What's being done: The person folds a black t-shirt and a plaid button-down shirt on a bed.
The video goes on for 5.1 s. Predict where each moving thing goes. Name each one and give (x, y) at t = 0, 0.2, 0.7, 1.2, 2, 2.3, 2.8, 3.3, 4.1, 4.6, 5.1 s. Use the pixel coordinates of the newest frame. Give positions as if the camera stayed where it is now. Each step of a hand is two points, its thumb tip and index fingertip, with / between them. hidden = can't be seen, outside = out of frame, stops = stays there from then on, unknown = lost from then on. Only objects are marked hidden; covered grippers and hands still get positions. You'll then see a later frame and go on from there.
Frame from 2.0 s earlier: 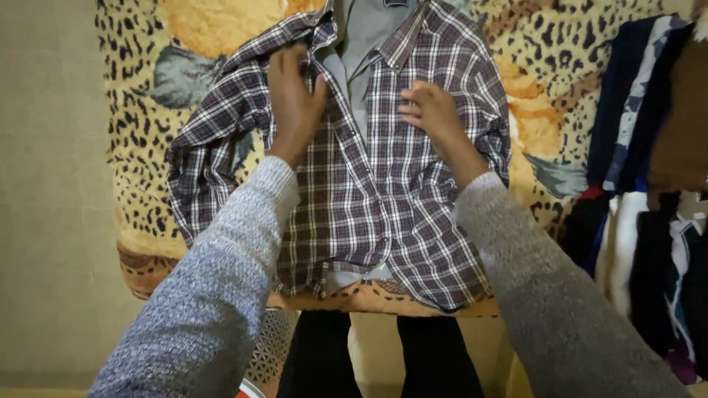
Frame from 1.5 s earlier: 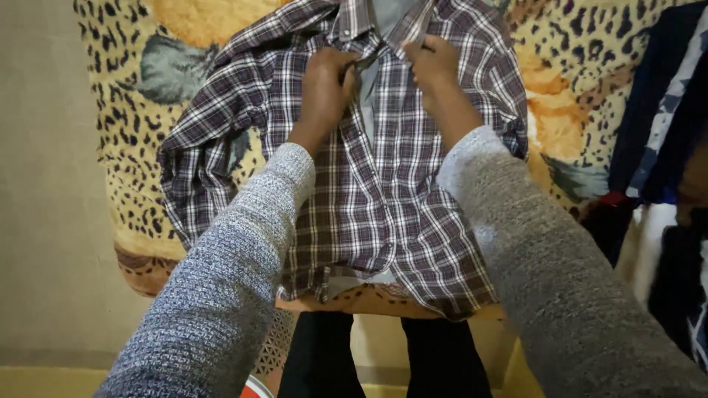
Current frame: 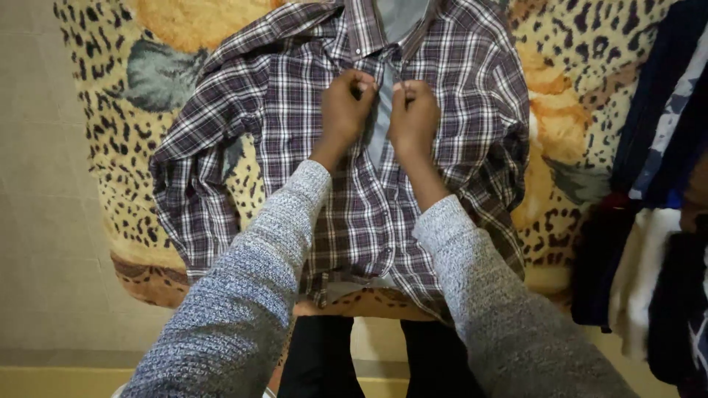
plaid button-down shirt: (371, 153) (373, 154) (373, 155) (374, 157) (372, 155) (370, 148) (376, 147) (383, 154) (381, 161) (390, 162) (390, 167)
left hand: (373, 85)/(369, 82) (376, 88)/(376, 86) (378, 93)/(374, 90) (382, 97)/(376, 95) (376, 100)/(371, 94) (371, 116)/(369, 110) (370, 121)/(367, 114) (377, 147)/(383, 122) (372, 146)/(366, 137) (379, 148)/(380, 141) (389, 148)/(386, 146)
right hand: (397, 85)/(402, 91) (388, 87)/(396, 89) (393, 93)/(385, 93) (381, 98)/(384, 101) (383, 104)/(393, 100) (387, 125)/(388, 121) (406, 122)/(407, 122) (396, 130)/(397, 134) (392, 131)/(388, 134) (409, 124)/(404, 122) (398, 139)/(402, 138)

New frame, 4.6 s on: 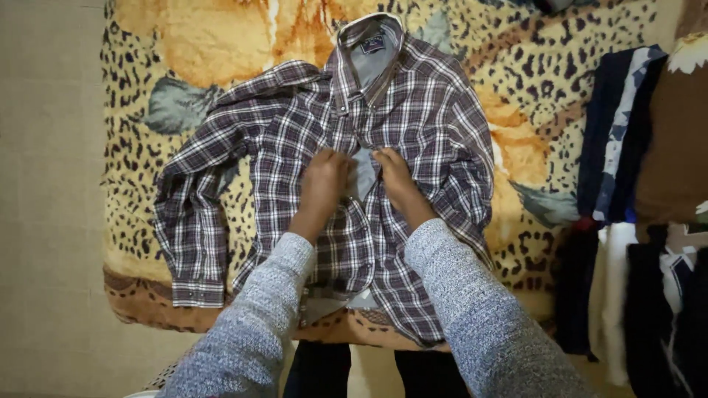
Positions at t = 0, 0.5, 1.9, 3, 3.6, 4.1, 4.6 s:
left hand: (343, 168)/(344, 162) (355, 170)/(352, 168) (353, 167)/(352, 164) (352, 168)/(343, 164) (343, 218)/(317, 208) (299, 272)/(296, 262) (354, 214)/(351, 211)
right hand: (377, 151)/(374, 151) (365, 164)/(369, 164) (359, 169)/(363, 167) (358, 167)/(362, 157) (352, 217)/(373, 199) (389, 237)/(391, 224) (372, 207)/(373, 201)

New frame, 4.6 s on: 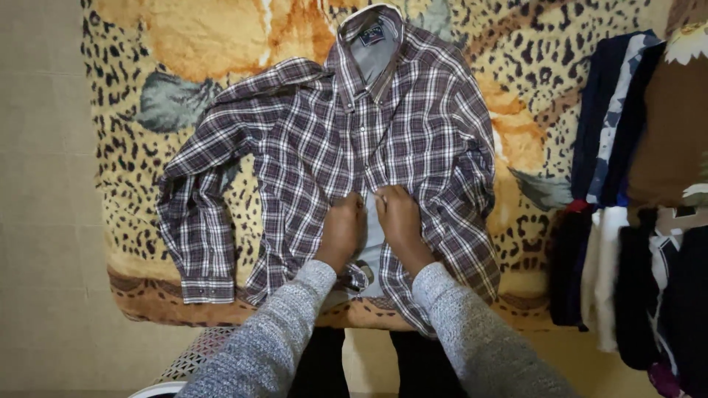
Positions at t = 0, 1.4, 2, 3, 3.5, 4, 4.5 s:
left hand: (361, 207)/(358, 203) (364, 200)/(364, 196) (363, 200)/(362, 196) (359, 201)/(359, 198) (360, 199)/(360, 199) (357, 199)/(354, 198) (290, 104)/(269, 66)
right hand: (379, 199)/(381, 193) (372, 200)/(373, 199) (368, 197)/(371, 202) (367, 202)/(369, 202) (365, 203)/(368, 205) (366, 204)/(365, 205) (433, 119)/(447, 96)

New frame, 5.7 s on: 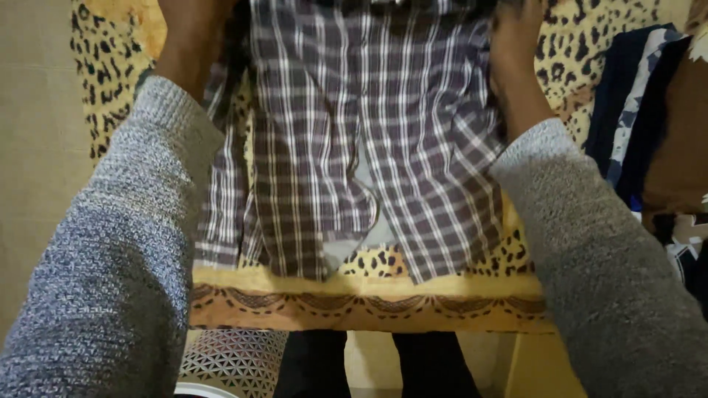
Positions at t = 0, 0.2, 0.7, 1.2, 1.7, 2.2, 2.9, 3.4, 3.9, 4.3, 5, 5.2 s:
plaid button-down shirt: (363, 111) (363, 113) (362, 111) (360, 115) (358, 117) (358, 119) (357, 120) (354, 120) (356, 126) (359, 128) stops
left hand: outside outside (351, 133)/(354, 123) (356, 141)/(355, 140) (359, 142)/(358, 141) (357, 143)/(361, 148) (356, 144)/(357, 154) (351, 145)/(345, 140) (343, 201)/(336, 193) (351, 231)/(343, 220) (254, 224)/(240, 223) (240, 226)/(231, 225)
right hand: (501, 12)/outside (463, 12)/outside (361, 149)/(372, 135) (372, 137)/(376, 137) (365, 144)/(367, 140) (361, 147)/(364, 148) (364, 145)/(363, 154) (359, 146)/(361, 154) (376, 195)/(379, 184) (367, 224)/(370, 221) (355, 244)/(356, 254) (355, 250)/(362, 243)

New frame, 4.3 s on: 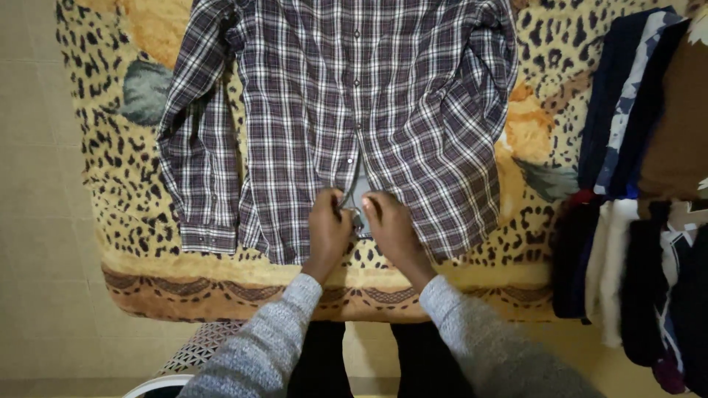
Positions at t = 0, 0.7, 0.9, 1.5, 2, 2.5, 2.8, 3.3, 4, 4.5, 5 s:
left hand: (349, 207)/(341, 197) (252, 204)/(239, 203) (238, 206)/(229, 205) (348, 159)/(348, 157) (356, 167)/(356, 164) (352, 168)/(353, 167) (350, 168)/(352, 166) (355, 164)/(349, 163) (354, 167)/(350, 164) (354, 165)/(343, 166) (350, 201)/(346, 196)
right hand: (365, 199)/(368, 196) (354, 221)/(356, 232) (355, 227)/(361, 220) (364, 161)/(368, 158) (363, 168)/(369, 167) (366, 162)/(365, 168) (357, 164)/(360, 168) (358, 168)/(364, 167) (361, 167)/(360, 167) (359, 166)/(366, 163) (382, 195)/(385, 187)

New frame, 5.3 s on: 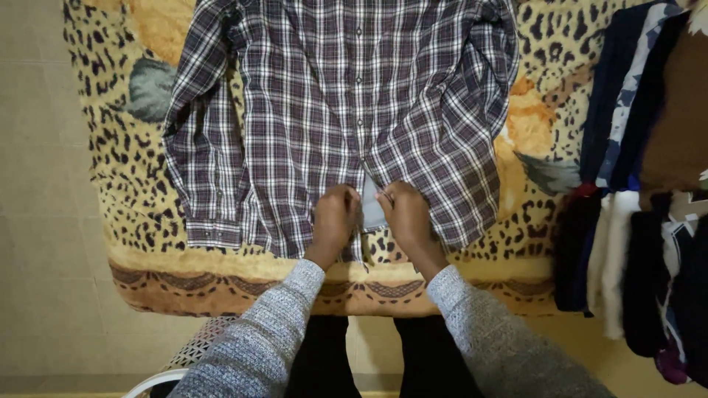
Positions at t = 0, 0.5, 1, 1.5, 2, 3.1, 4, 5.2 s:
left hand: (354, 197)/(353, 198) (365, 198)/(364, 196) (366, 197)/(366, 199) (356, 198)/(357, 197) (357, 194)/(361, 195) (277, 190)/(276, 185) (276, 247)/(265, 222) (289, 210)/(292, 193)
right hand: (378, 195)/(392, 204) (372, 197)/(379, 197) (371, 196)/(375, 196) (363, 198)/(365, 195) (363, 196)/(371, 194) (385, 202)/(387, 201) (451, 230)/(466, 192) (439, 230)/(452, 239)

